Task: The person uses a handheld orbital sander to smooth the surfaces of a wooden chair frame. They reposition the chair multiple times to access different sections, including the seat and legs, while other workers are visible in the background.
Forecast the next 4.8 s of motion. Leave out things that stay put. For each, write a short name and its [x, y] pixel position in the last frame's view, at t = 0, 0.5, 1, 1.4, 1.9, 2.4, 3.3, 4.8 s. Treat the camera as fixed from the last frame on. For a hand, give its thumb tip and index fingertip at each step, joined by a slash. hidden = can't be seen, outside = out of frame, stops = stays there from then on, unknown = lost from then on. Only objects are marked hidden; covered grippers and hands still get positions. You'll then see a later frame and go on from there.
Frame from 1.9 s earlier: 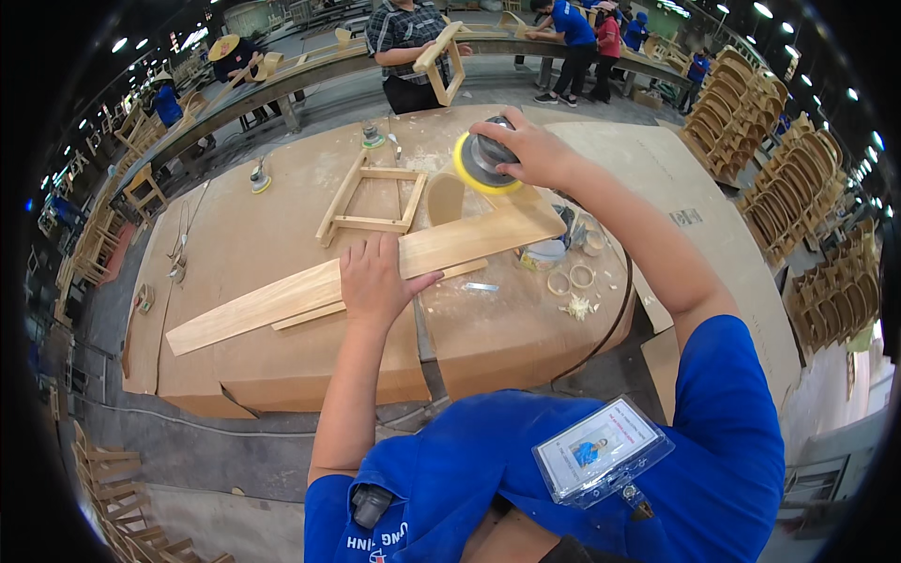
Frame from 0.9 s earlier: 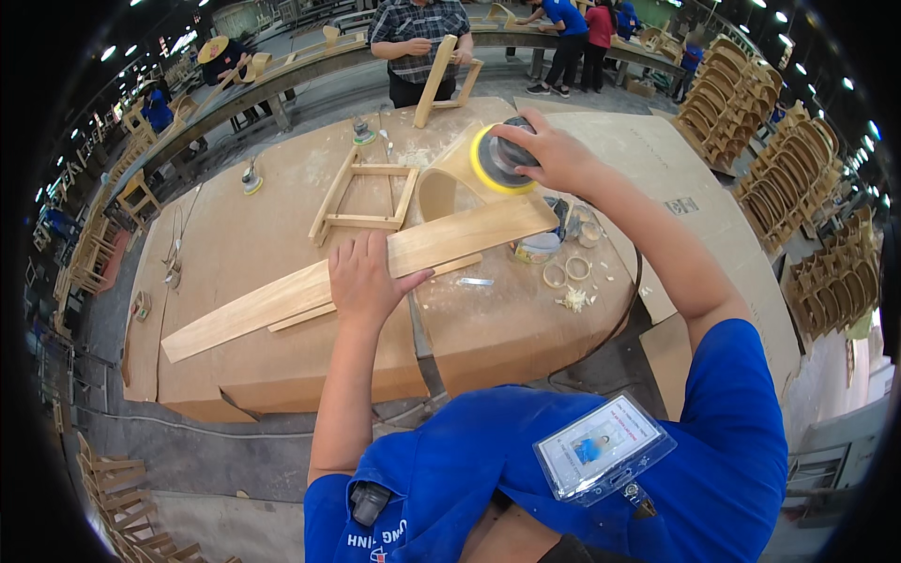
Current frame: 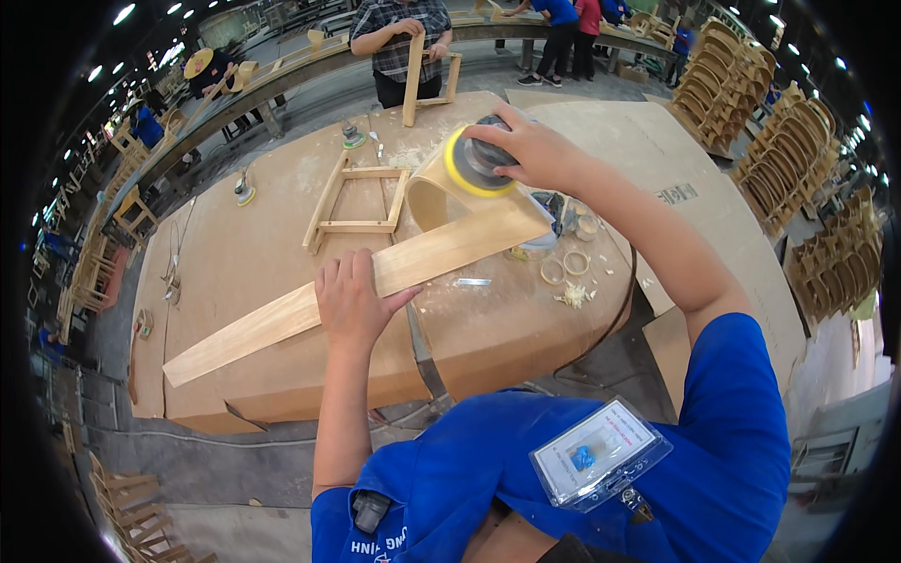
orbital sander with yellow pad: [481, 158] [488, 157] [501, 158] [468, 156] [465, 170] [448, 154] [452, 173] [448, 175]
right hand: [496, 171]/[462, 136] [508, 174]/[475, 136] [518, 176]/[486, 138] [485, 169]/[452, 132] [484, 184]/[446, 147] [460, 166]/[423, 131] [470, 182]/[430, 148] [464, 187]/[425, 152]

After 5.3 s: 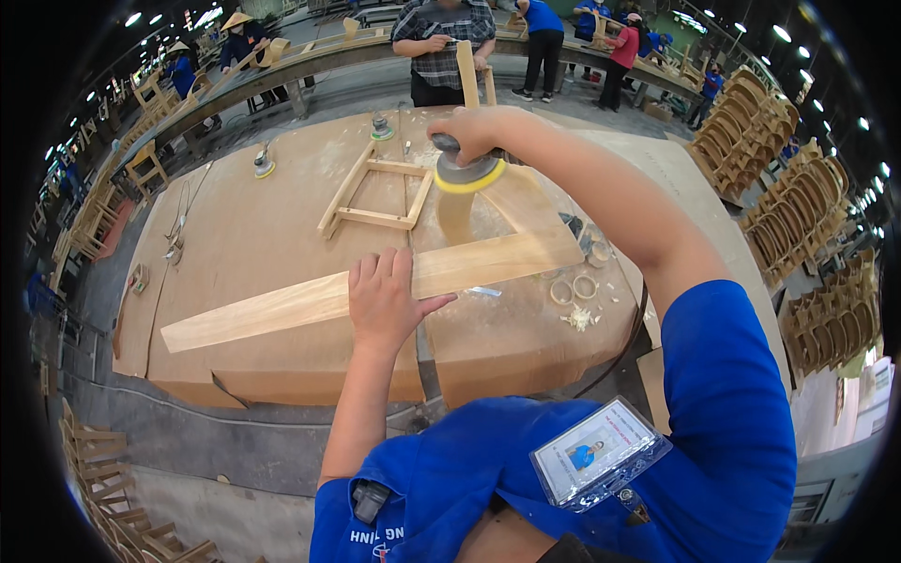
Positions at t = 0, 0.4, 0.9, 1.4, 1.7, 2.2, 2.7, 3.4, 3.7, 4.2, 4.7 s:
orbital sander with yellow pad: [466, 162] [491, 172] [477, 154] [501, 161] [507, 155] [498, 156] [488, 155] [519, 174] [509, 167] [497, 162] [490, 149]
right hand: [463, 166]/[427, 138] [504, 186]/[476, 144] [478, 157]/[446, 125] [510, 174]/[489, 130] [514, 169]/[495, 124] [507, 167]/[483, 126] [494, 164]/[470, 122] [528, 189]/[512, 143] [517, 180]/[500, 132] [502, 175]/[484, 131] [480, 154]/[456, 122]

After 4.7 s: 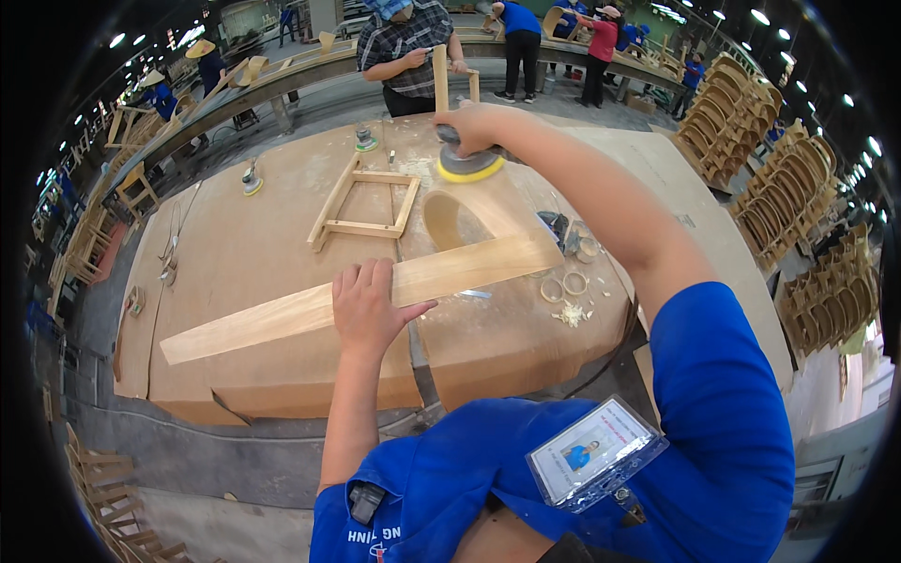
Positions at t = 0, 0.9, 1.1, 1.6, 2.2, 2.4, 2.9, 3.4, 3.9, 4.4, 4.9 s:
orbital sander with yellow pad: [467, 153] [489, 186] [482, 172] [469, 165] [619, 171] [632, 245] [608, 325] [590, 354] [522, 342] [507, 281] [532, 325]
wooden chair frame with curved backrest: [415, 279] [411, 272] [412, 265] [424, 308] [433, 341] [430, 353] [431, 330] [428, 306] stops
left hand: [428, 304]/[389, 270] [424, 299]/[385, 263] [425, 293]/[386, 255] [434, 338]/[399, 297] [443, 419]/[423, 383] [453, 437]/[435, 417] [466, 407]/[453, 392] [473, 380]/[467, 362] [420, 321]/[417, 313] stops
right hand: [458, 158]/[432, 129] [499, 194]/[473, 153] [493, 185]/[468, 144] [465, 169]/[430, 136] [623, 184]/[633, 139] [633, 257]/[646, 221] [611, 337]/[623, 305] [587, 368]/[610, 345] [512, 350]/[544, 346] [491, 294]/[494, 268] [515, 339]/[546, 327]

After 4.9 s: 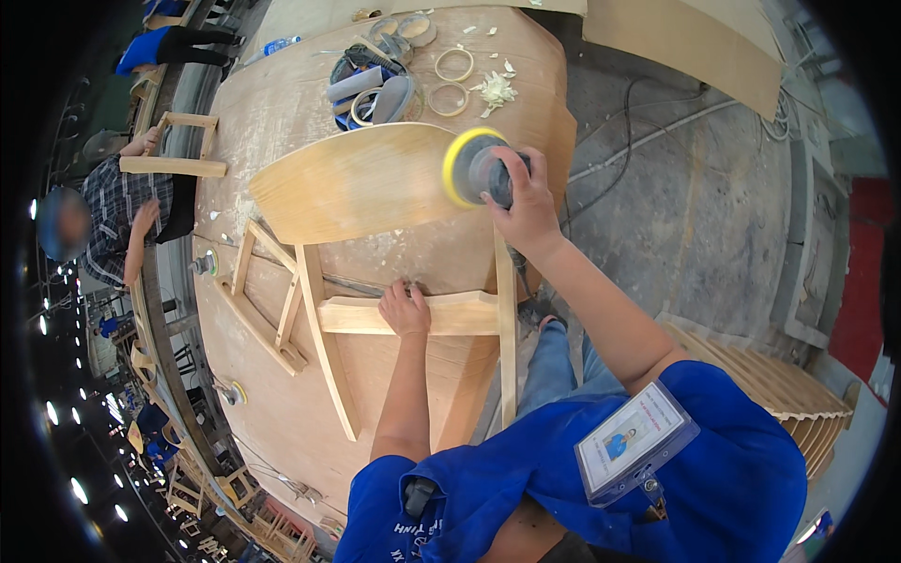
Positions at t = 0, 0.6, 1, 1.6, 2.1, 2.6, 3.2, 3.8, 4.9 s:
orbital sander with yellow pad: [483, 169] [489, 162] [416, 165] [395, 156] [360, 166] [410, 167] [351, 176] [374, 183] [389, 171]
right hand: [491, 200]/[496, 152] [497, 191]/[504, 144] [428, 199]/[390, 175] [416, 185]/[368, 168] [378, 195]/[327, 180] [434, 193]/[381, 173] [373, 202]/[319, 193] [391, 204]/[339, 195] [410, 201]/[364, 187]

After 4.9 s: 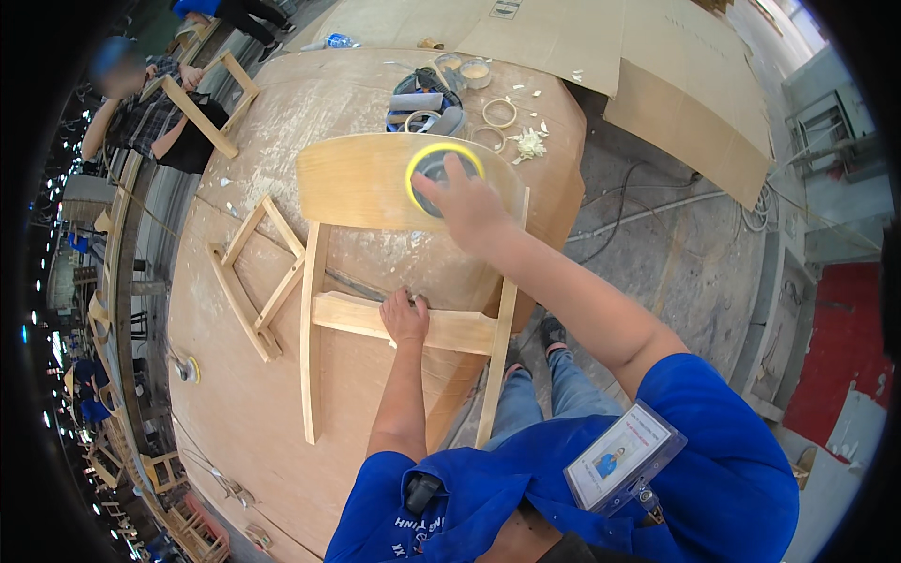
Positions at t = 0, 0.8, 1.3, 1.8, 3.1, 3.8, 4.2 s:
orbital sander with yellow pad: [443, 179] [460, 192] [461, 201] [465, 186] [478, 196] [476, 179] [482, 185]
right hand: [452, 210]/[418, 186] [471, 213]/[435, 190] [473, 222]/[437, 198] [479, 214]/[443, 191] [487, 225]/[458, 198] [486, 215]/[461, 181] [490, 221]/[471, 186]

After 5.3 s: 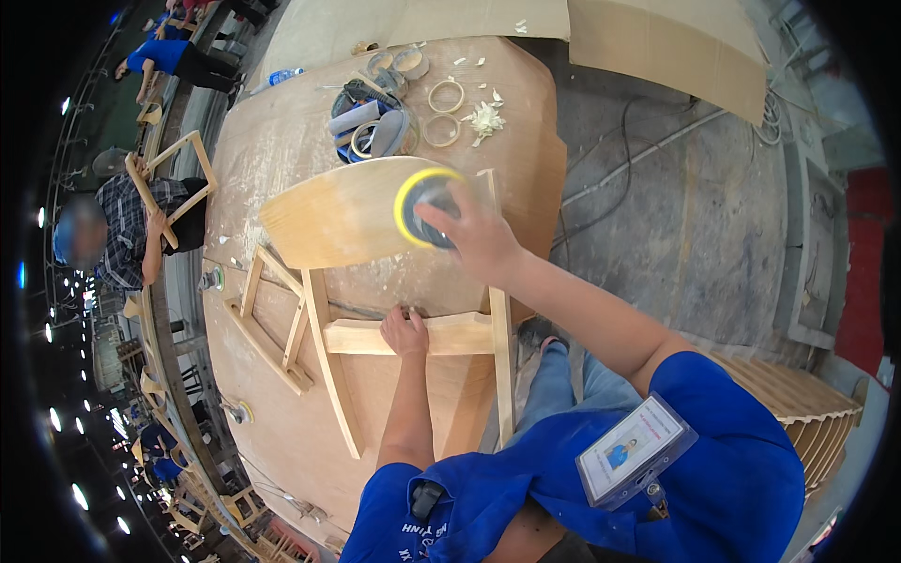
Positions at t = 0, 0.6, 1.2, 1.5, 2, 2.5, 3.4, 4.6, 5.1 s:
orbital sander with yellow pad: [432, 208] [445, 224] [436, 202] [447, 228] [448, 220] [464, 205] [393, 206] [433, 201] [380, 222]
left hand: [413, 312]/[402, 307] [412, 313]/[401, 307] [411, 314]/[401, 308] [410, 313]/[401, 307] [409, 315]/[401, 308] [411, 314]/[400, 309] [426, 301]/[415, 299] [515, 284]/[496, 280] [512, 281]/[494, 273]
right hand: [453, 238]/[417, 213] [462, 255]/[429, 221] [460, 244]/[433, 208] [464, 261]/[437, 223] [468, 257]/[451, 219] [476, 242]/[467, 196] [422, 215]/[376, 218] [471, 192]/[435, 220] [403, 213]/[360, 235]

